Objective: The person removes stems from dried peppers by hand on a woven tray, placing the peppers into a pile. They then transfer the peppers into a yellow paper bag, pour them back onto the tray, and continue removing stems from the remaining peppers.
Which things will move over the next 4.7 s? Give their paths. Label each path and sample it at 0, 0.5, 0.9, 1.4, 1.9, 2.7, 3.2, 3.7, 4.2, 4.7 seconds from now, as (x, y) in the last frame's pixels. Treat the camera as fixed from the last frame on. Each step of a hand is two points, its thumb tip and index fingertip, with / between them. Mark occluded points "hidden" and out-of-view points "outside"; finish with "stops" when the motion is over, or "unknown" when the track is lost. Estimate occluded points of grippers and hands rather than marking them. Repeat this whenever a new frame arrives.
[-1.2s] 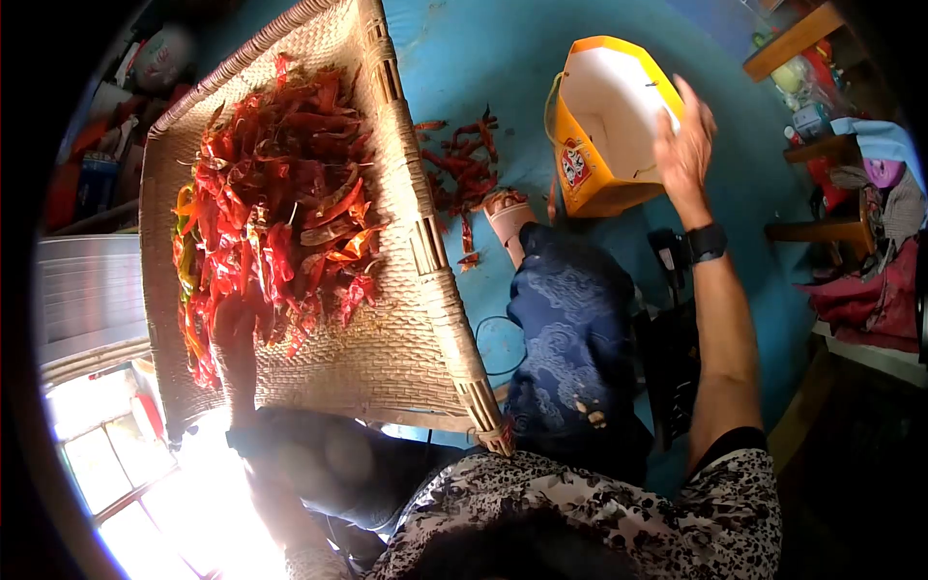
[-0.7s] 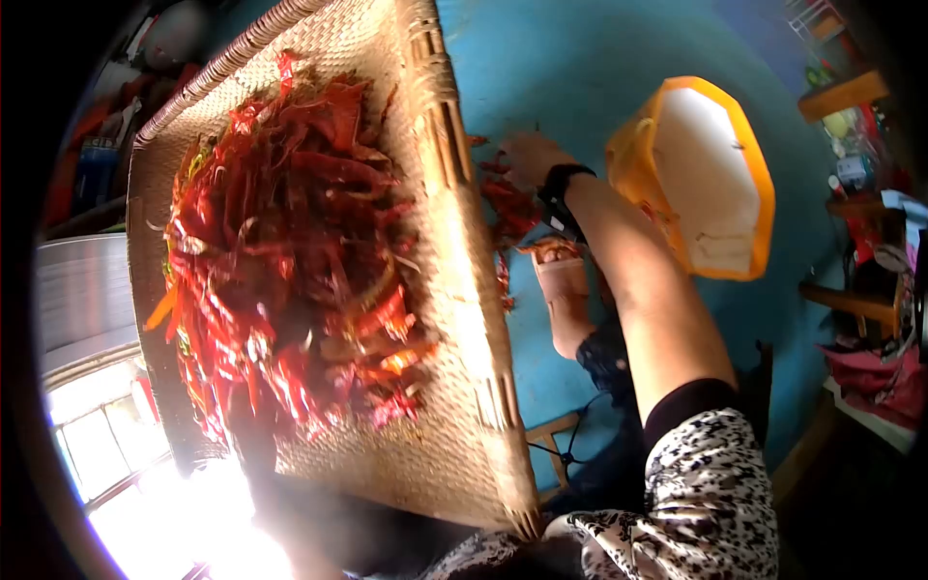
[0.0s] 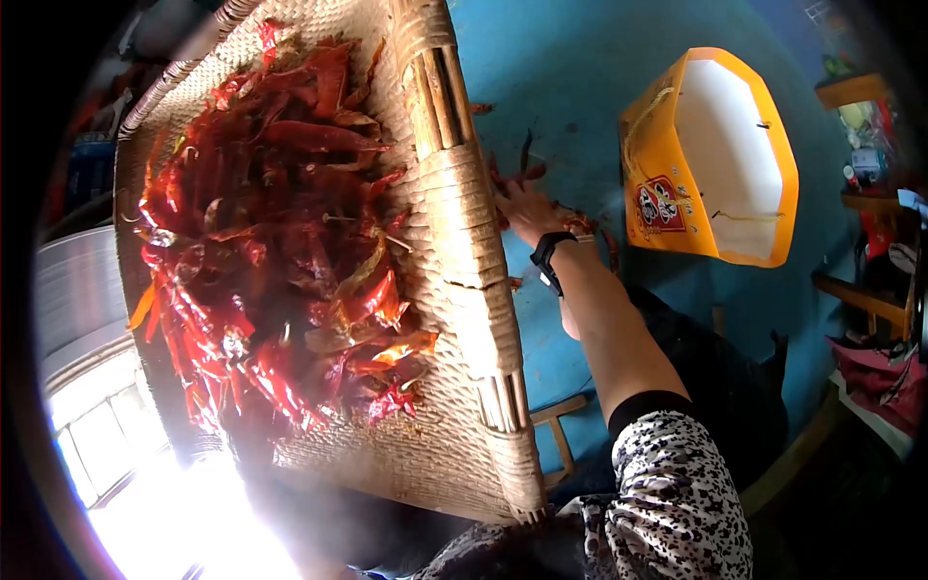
woven tray: (312, 268) (302, 306) (309, 300) (314, 278) (317, 279) (317, 278) (319, 290) (304, 325) (335, 283) (345, 289)
large handful of dried red peppers: (508, 191) (620, 40) (115, 484) hidden hidden hidden hidden hidden hidden hidden
small handful of dried red peppers: hidden (517, 194) (517, 194) (517, 194) (517, 194) (517, 194) (547, 168) (100, 475) hidden hidden
left hand: (257, 391)/(239, 363) (257, 392)/(245, 362) (251, 384)/(252, 346) (234, 390)/(221, 366) (235, 400)/(231, 370) (245, 408)/(229, 375) (254, 383)/(238, 348) (265, 384)/(256, 357) (261, 396)/(236, 354) (254, 402)/(238, 383)
right hand: (511, 216)/(496, 191) (601, 42)/(618, 25) unknown

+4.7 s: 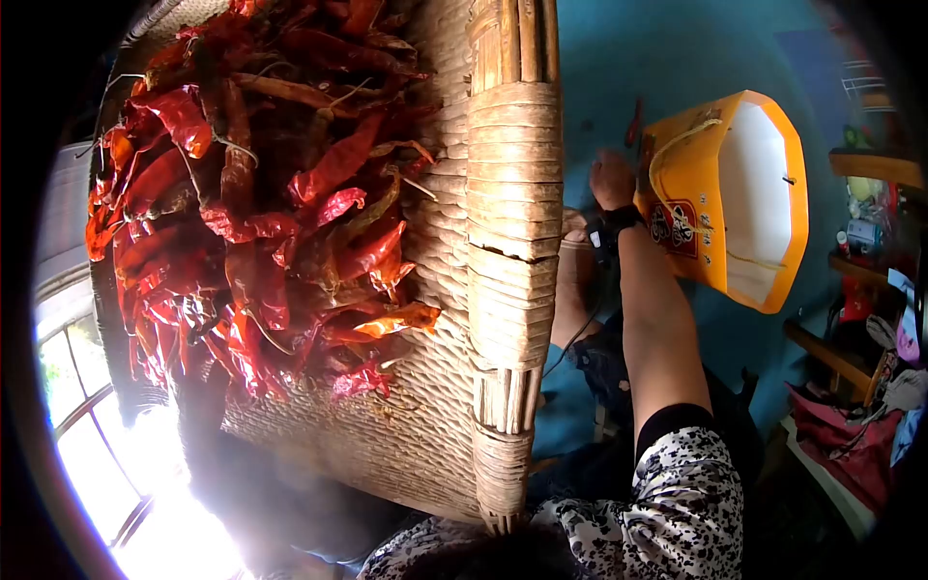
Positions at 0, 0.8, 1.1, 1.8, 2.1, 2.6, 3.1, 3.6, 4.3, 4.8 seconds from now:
yellow paper bag: (722, 200) (722, 200) (722, 200) (722, 200) (722, 200) (722, 200) (722, 200) (722, 200) (703, 182) (540, 491)
woven tray: (319, 246) (305, 242) (304, 234) (300, 241) (296, 232) (301, 240) (290, 288) (213, 339) (191, 364) (189, 381)
few dried red peppers: (634, 125) (529, 219) (516, 187) (573, 204) (526, 222) (569, 185) (618, 145) hidden hidden hidden
left hand: (204, 356)/(191, 333) (217, 358)/(205, 324) (215, 354)/(200, 317) (212, 353)/(193, 309) (209, 350)/(188, 304) (196, 344)/(178, 302) (226, 349)/(221, 310) (227, 382)/(216, 352) (200, 373)/(191, 355) (207, 396)/(194, 373)
right hand: (590, 163)/(593, 165) (541, 195)/(546, 176) (509, 185)/(541, 180) (568, 212)/(578, 206) (529, 222)/(525, 216) (484, 282)/(488, 278) (600, 135)/(599, 141) (248, 160)/outside (641, 237)/(647, 215) (122, 260)/(160, 95)

